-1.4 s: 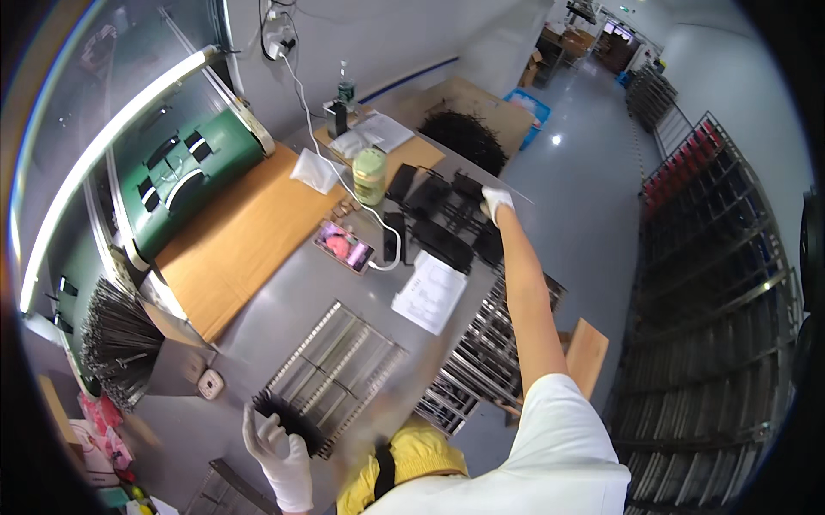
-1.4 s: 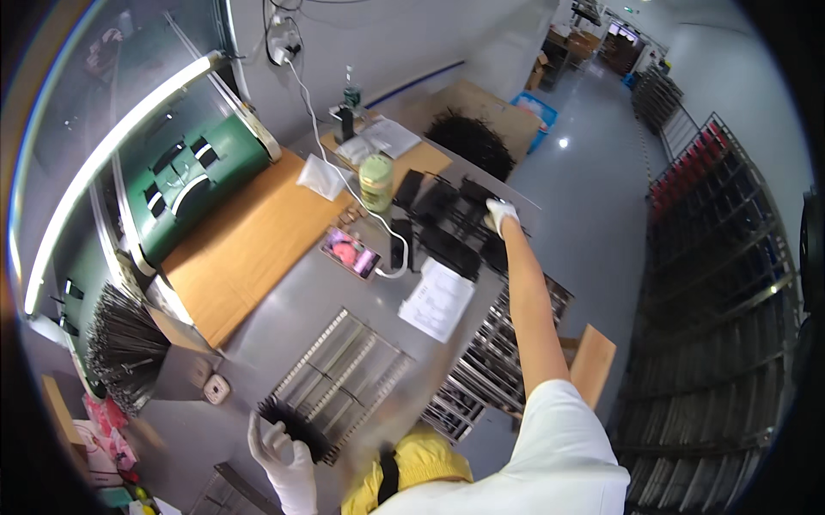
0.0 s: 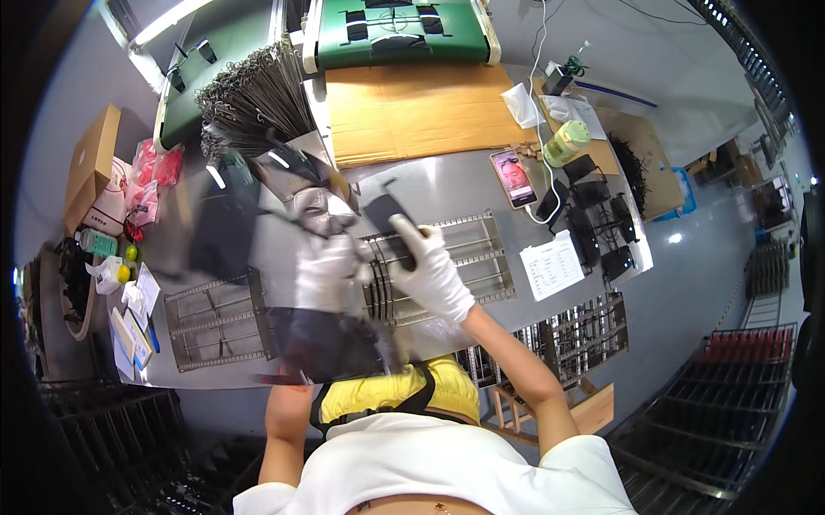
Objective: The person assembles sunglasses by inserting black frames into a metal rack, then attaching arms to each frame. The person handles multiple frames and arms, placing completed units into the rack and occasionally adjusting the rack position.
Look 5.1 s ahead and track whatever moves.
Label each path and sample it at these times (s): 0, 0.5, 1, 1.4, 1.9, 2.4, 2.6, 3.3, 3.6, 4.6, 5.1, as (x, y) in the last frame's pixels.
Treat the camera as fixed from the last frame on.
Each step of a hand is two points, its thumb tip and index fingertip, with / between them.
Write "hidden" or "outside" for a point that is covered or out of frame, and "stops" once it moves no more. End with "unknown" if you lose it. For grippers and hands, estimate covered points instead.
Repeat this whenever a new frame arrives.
black cross-and-ring plastic frame: (313, 238) (257, 282) (330, 276) (230, 297) (241, 307) (357, 322) (351, 325) (203, 296) (341, 285) (456, 259) hidden
curved dark plastic lens panel: (391, 225) (400, 260) hidden hidden hidden hidden hidden hidden hidden hidden hidden
curved dark plastic lens panel: (299, 174) (276, 216) (367, 220) (410, 263) (404, 269) hidden hidden hidden hidden hidden hidden
curved dark plastic lens panel: (224, 225) (174, 267) (255, 232) (241, 254) (235, 262) (366, 250) (353, 272) (409, 270) hidden hidden hidden
curved dark plastic lens panel: (329, 345) (244, 384) (252, 334) (174, 391) (181, 398) (256, 311) (264, 331) (183, 399) (354, 257) hidden hidden
curved dark plastic lens panel: hidden hidden hidden hidden hidden hidden hidden hidden hidden (644, 213) (618, 214)
left hand: (358, 239)/(345, 206) (229, 284)/(245, 234) (293, 257)/(332, 240) (202, 287)/(249, 253) (211, 292)/(266, 267) (332, 287)/(374, 287) (323, 299)/(362, 306) (176, 288)/(204, 253) (348, 288)/(332, 271) (429, 294)/(427, 258) (548, 291)/(662, 416)
right hand: (402, 258)/(409, 215) (394, 281)/(409, 256) (379, 253)/(361, 217) (407, 268)/(413, 245) (393, 276)/(422, 249) (390, 277)/(364, 216) (400, 273)/(375, 254) (406, 283)/(416, 257) (376, 296)/(359, 252) (502, 268)/(490, 276) (634, 223)/(627, 232)

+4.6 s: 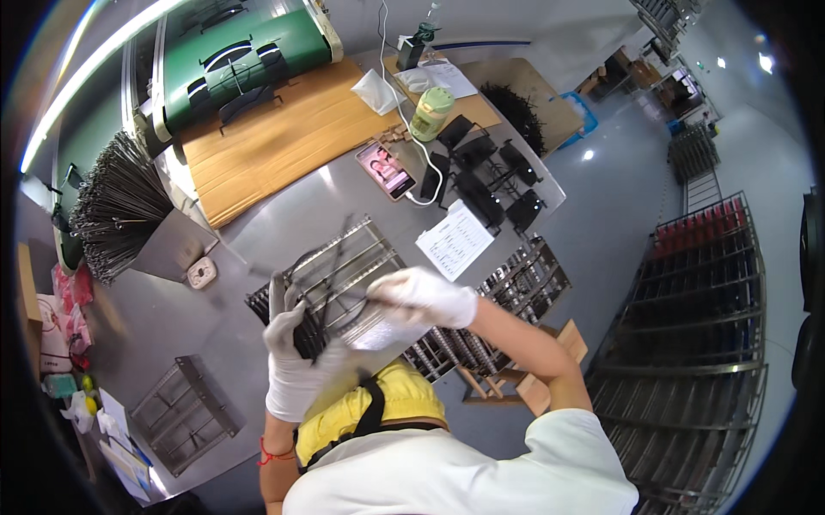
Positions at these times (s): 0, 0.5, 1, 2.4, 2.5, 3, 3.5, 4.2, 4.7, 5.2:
black cross-and-ring plastic frame: (498, 180) (491, 182) (503, 179) (170, 363) (181, 362) (200, 364) (169, 423) (272, 399) (188, 431) (175, 390)
curved dark plastic lens panel: (518, 162) (505, 160) (515, 157) (318, 272) (316, 285) hidden hidden hidden hidden hidden
curved dark plastic lens panel: hidden hidden hidden (154, 291) (166, 295) (220, 300) (312, 257) hidden hidden hidden
curved dark plastic lens panel: hidden hidden hidden (108, 403) (114, 393) (128, 352) (140, 367) (241, 310) (327, 280) hidden
curved dark plastic lens panel: hidden hidden hidden (225, 461) (224, 462) (196, 461) (154, 496) (171, 414) (174, 481) (243, 329)
left hand: (319, 337)/(293, 311) (348, 373)/(570, 452) (448, 323)/(545, 410) (159, 366)/(145, 332) (158, 370)/(146, 331) (167, 369)/(180, 323) (141, 418)/(167, 374) (222, 378)/(264, 351) (173, 407)/(186, 390) (186, 359)/(154, 353)
right hand: (379, 282)/(373, 292) (526, 161)/(521, 173) (520, 164)/(517, 168) (329, 292)/(310, 258) (327, 301)/(317, 265) (285, 321)/(276, 256) (321, 283)/(304, 250) (292, 336)/(251, 282) (332, 293)/(330, 267) (273, 354)/(254, 306)

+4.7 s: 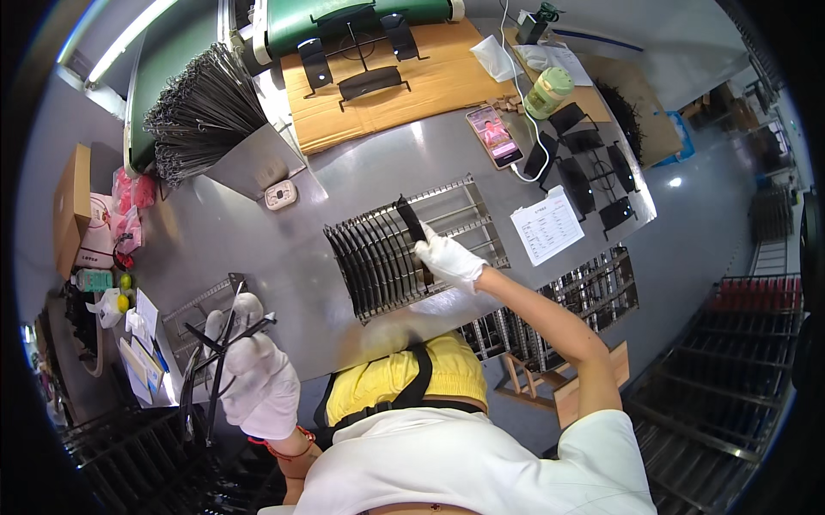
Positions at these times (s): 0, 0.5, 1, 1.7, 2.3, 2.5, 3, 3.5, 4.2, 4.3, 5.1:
black cross-and-ring plastic frame: (222, 348) (227, 307) (248, 300) (335, 237) hidden hidden hidden hidden hidden hidden hidden
black cross-and-ring plastic frame: (357, 45) (357, 45) (357, 45) (357, 45) (357, 45) (362, 56) (365, 118) (270, 245) (333, 263) (352, 267) (294, 321)
curved dark plastic lens panel: (188, 399) (319, 256) (422, 233) hidden hidden hidden hidden hidden hidden hidden hidden
curved dark plastic lens panel: (401, 37) (401, 37) (401, 37) (401, 37) (401, 37) (399, 43) (430, 102) (433, 222) hidden hidden hidden
curved dark plastic lens panel: (344, 18) (344, 18) (344, 18) (344, 18) (344, 18) (350, 25) (346, 70) (289, 171) (375, 191) (371, 216) hidden
curved dark plastic lens panel: (314, 63) (314, 63) (314, 63) (314, 63) (314, 63) (323, 69) (294, 156) (176, 248) (249, 217) (264, 218) (278, 230)
curved dark plastic lens panel: (370, 84) (370, 84) (370, 84) (370, 84) (370, 84) (374, 92) (416, 201) (273, 367) (252, 363) (267, 332) (182, 333)
left hand: (214, 320)/(237, 305) (249, 271)/(213, 258) (226, 315)/(215, 300) (351, 248)/(327, 239) (383, 258)/(326, 209) (331, 275)/(275, 243) (352, 220)/(317, 185) (254, 245)/(258, 190) (302, 241)/(356, 218) (312, 244)/(361, 234) (258, 273)/(334, 266)
right hand: (417, 244)/(419, 218) (346, 289)/(336, 235) (426, 251)/(430, 223) (420, 243)/(420, 226) (484, 52)/(489, 43) (398, 71)/(423, 39) (430, 145)/(436, 115) (436, 244)/(434, 217) (407, 230)/(392, 185) (403, 251)/(383, 218) (419, 258)/(426, 196)

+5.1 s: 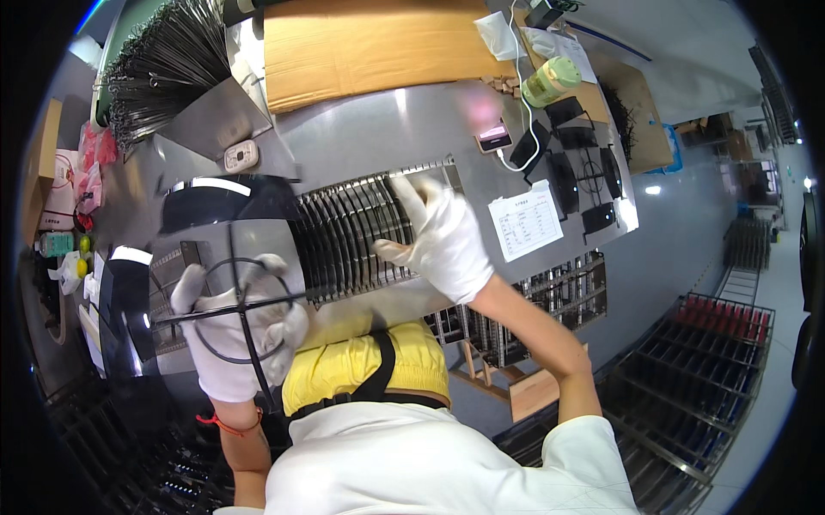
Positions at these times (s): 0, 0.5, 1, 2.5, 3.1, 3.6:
black cross-and-ring plastic frame: (241, 308) (137, 353) (138, 273) (636, 58) hidden hidden
curved dark plastic lens panel: (229, 202) (429, 182) hidden hidden hidden hidden
curved dark plastic lens panel: (126, 322) (127, 408) (228, 377) hidden hidden hidden
curved dark plastic lens panel: hidden hidden hidden hidden outside (324, 50)
left hand: (194, 266)/(278, 260) (144, 322)/(165, 306) (149, 243)/(135, 222) (428, 259)/(426, 206) (413, 222)/(400, 175) (285, 141)/(286, 133)
right hand: (380, 247)/(396, 178) (420, 215)/(419, 177) (386, 229)/(402, 182) (663, 105)/(633, 97) outside (342, 68)/(332, 27)

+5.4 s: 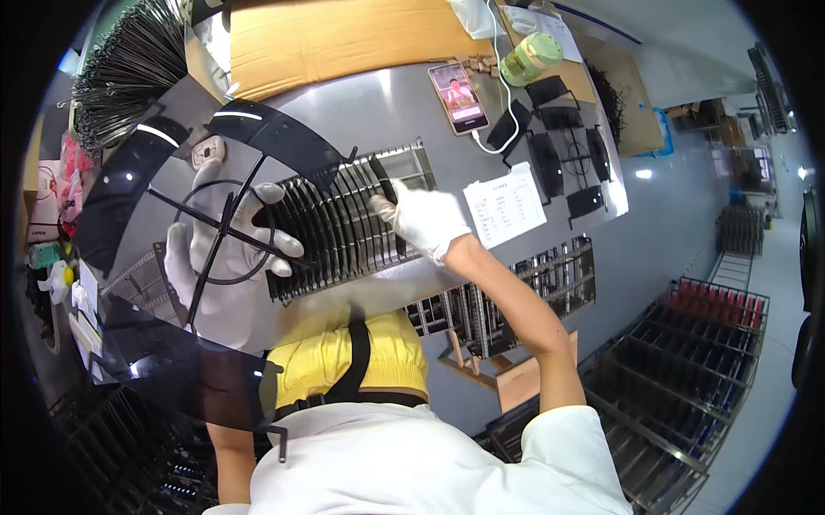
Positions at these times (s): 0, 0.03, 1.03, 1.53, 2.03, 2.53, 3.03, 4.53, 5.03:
black cross-and-ring plastic frame: (223, 228) (225, 231) (229, 273) (232, 326) (144, 253) (292, 312) (244, 238) hidden hidden
black cross-and-ring plastic frame: (572, 158) (572, 158) (572, 158) (572, 158) (572, 158) (572, 158) (572, 158) (451, 167) (217, 167)
curved dark plastic lens panel: (277, 136) (279, 138) (395, 197) hidden hidden hidden hidden hidden hidden
curved dark plastic lens panel: (124, 191) (126, 189) (218, 162) (371, 171) (399, 190) hidden hidden hidden hidden
curved dark plastic lens panel: (183, 367) (185, 366) (118, 291) (164, 267) (130, 407) (396, 156) (408, 187) hidden hidden
curved dark plastic lens panel: (598, 153) (598, 153) (598, 153) (598, 153) (598, 153) (598, 153) (598, 153) (535, 174) (432, 189)
curved dark plastic lens panel: (561, 117) (561, 117) (561, 117) (561, 117) (561, 117) (561, 117) (561, 117) hidden (272, 86)
curved dark plastic lens panel: (545, 165) (545, 165) (545, 165) (545, 165) (545, 165) (545, 165) (545, 165) (404, 96) (111, 142)
curved dark plastic lens panel: (585, 201) (585, 201) (585, 201) (585, 201) (585, 201) (585, 201) (585, 201) (446, 258) (183, 320)
left hand: (169, 225)/(221, 158) (171, 225)/(225, 161) (180, 235)/(254, 212) (239, 237)/(279, 244) (96, 249)/(143, 172) (337, 297)/(316, 280) (262, 266)/(206, 253) (405, 184)/(381, 130) (174, 156)/(220, 92)
right hand: (377, 204)/(401, 177) (373, 205)/(405, 176) (396, 224)/(398, 186) (397, 197)/(367, 153) (399, 212)/(410, 203) (411, 187)/(389, 151) (411, 222)/(415, 207) (529, 160)/(541, 141) (440, 198)/(441, 158)

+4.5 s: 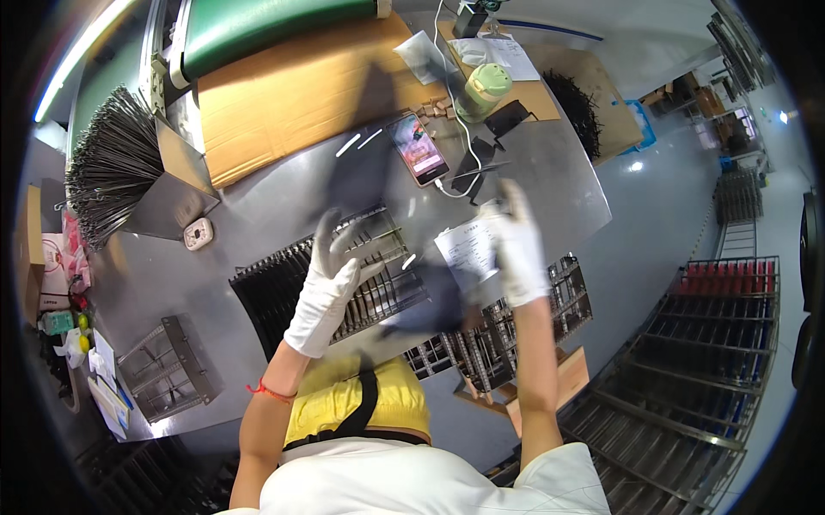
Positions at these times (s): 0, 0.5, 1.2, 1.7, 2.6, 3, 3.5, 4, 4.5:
black cross-and-ring plastic frame: (419, 219) (201, 258) (290, 283) (207, 324) (168, 357) (142, 306) (251, 336) (220, 312) (411, 278)
curved dark plastic lens panel: (496, 212) (400, 245) hidden hidden hidden hidden hidden hidden hidden
curved dark plastic lens panel: hidden (233, 174) (337, 194) (394, 244) hidden hidden hidden hidden hidden
curved dark plastic lens panel: (361, 161) (108, 249) (213, 223) (210, 226) (406, 243) (400, 241) hidden hidden hidden
curved dark plastic lens panel: (425, 306) (193, 390) (183, 357) (128, 355) (133, 402) (251, 390) (417, 212) (411, 255) (405, 241)
left hand: (357, 260)/(336, 207) (163, 267)/(190, 202) (242, 258)/(310, 234) (161, 284)/(242, 263) (150, 322)/(176, 302) (135, 305)/(125, 254) (293, 339)/(241, 338) (225, 331)/(188, 320) (357, 337)/(333, 312)
right hand: (481, 207)/(496, 180) (407, 255)/(405, 215) (361, 237)/(336, 200) (401, 263)/(404, 236) (414, 254)/(408, 229) (388, 261)/(402, 211) (428, 253)/(421, 209) (418, 281)/(429, 275) (437, 261)/(422, 253)

